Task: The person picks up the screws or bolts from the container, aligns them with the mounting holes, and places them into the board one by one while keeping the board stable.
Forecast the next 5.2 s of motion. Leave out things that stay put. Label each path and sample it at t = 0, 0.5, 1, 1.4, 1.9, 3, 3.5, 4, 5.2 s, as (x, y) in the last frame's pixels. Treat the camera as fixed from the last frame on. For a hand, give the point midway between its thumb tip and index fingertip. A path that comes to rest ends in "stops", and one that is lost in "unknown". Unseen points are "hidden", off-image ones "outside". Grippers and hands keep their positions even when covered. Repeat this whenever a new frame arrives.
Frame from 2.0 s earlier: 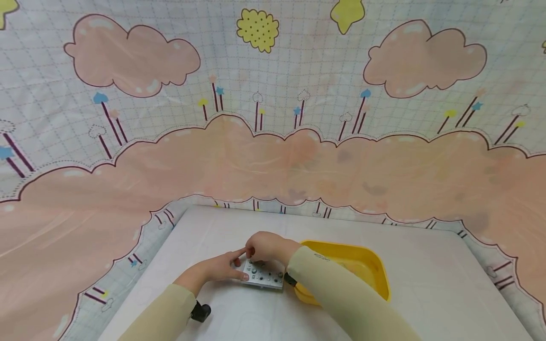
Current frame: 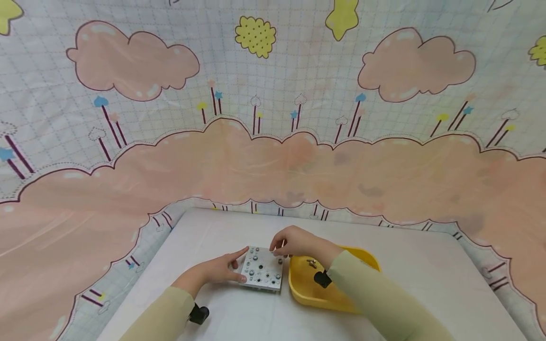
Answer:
silver bolt: hidden hidden (313, 263) (313, 263) (312, 261) hidden (312, 260) (311, 257) (265, 255)
right hand: (267, 253) (297, 259) (309, 264) (308, 266) (304, 265) (303, 266) (306, 265) (305, 258) (261, 254)

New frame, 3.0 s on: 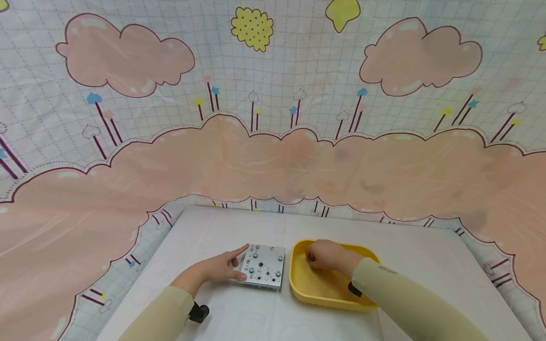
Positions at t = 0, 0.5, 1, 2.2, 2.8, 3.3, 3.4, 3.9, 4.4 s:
silver bolt: hidden (312, 258) (311, 255) (265, 253) (259, 259) (260, 262) stops
right hand: (303, 264) (306, 263) (305, 256) (260, 252) (253, 259) (255, 262) (254, 263) (253, 264) (259, 255)

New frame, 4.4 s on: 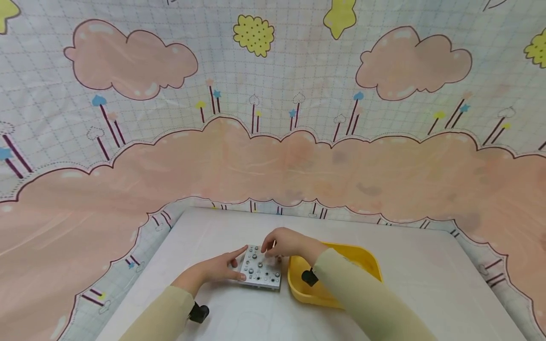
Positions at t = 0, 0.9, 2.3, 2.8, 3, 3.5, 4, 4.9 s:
right hand: (259, 255) (301, 258) (306, 264) (306, 266) (307, 266) (306, 266) (302, 260) (294, 252)

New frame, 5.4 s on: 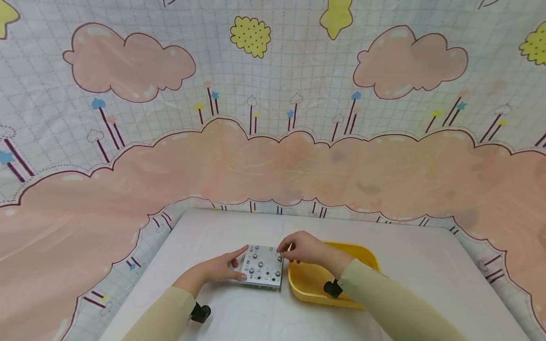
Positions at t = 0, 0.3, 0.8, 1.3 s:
slim dark screw: (279, 255) (269, 265) (268, 269) (267, 270)
right hand: (274, 256) (263, 264) (262, 267) (261, 269)

